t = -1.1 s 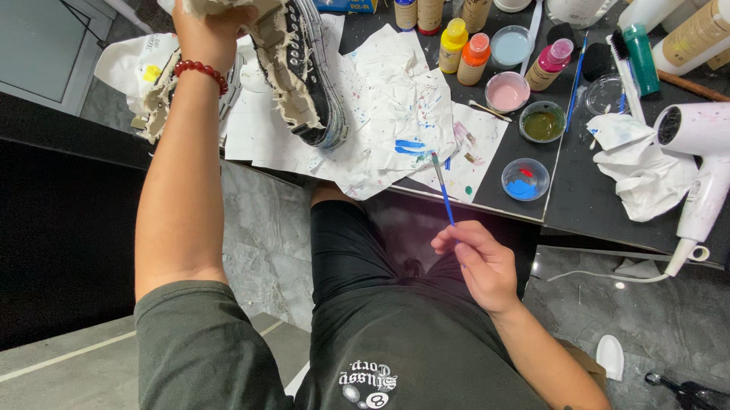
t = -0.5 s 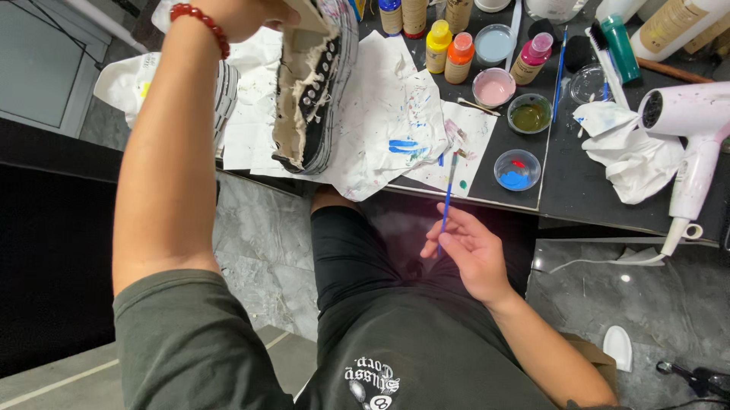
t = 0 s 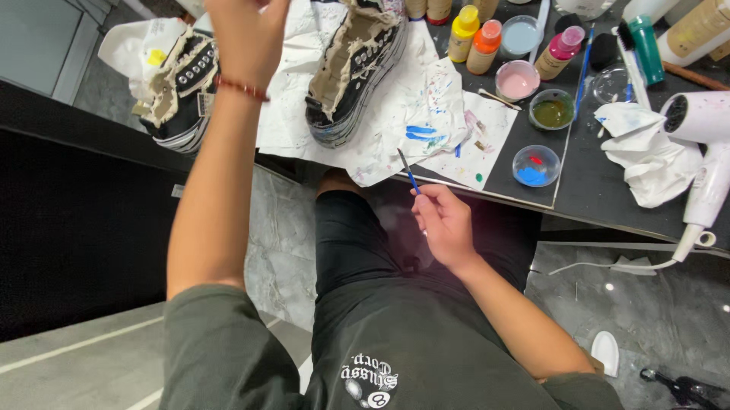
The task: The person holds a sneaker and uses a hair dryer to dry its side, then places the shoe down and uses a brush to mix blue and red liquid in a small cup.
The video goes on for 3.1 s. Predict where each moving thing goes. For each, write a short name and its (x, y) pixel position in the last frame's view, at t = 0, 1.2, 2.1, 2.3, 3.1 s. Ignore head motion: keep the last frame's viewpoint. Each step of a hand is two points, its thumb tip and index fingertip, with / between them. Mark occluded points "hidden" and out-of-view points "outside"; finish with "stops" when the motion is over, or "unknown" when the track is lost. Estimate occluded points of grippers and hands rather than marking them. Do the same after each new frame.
thin blue-handled paintbrush: (414, 182) (367, 179) (366, 188) (363, 190) (352, 192)
left hand: outside (370, 223)/(353, 223) (371, 199)/(357, 187) (373, 199)/(357, 186) (359, 197)/(342, 180)
right hand: (419, 199)/(413, 192) (372, 192)/(369, 193) (381, 204)/(375, 218) (378, 204)/(373, 217) (365, 207)/(363, 201)

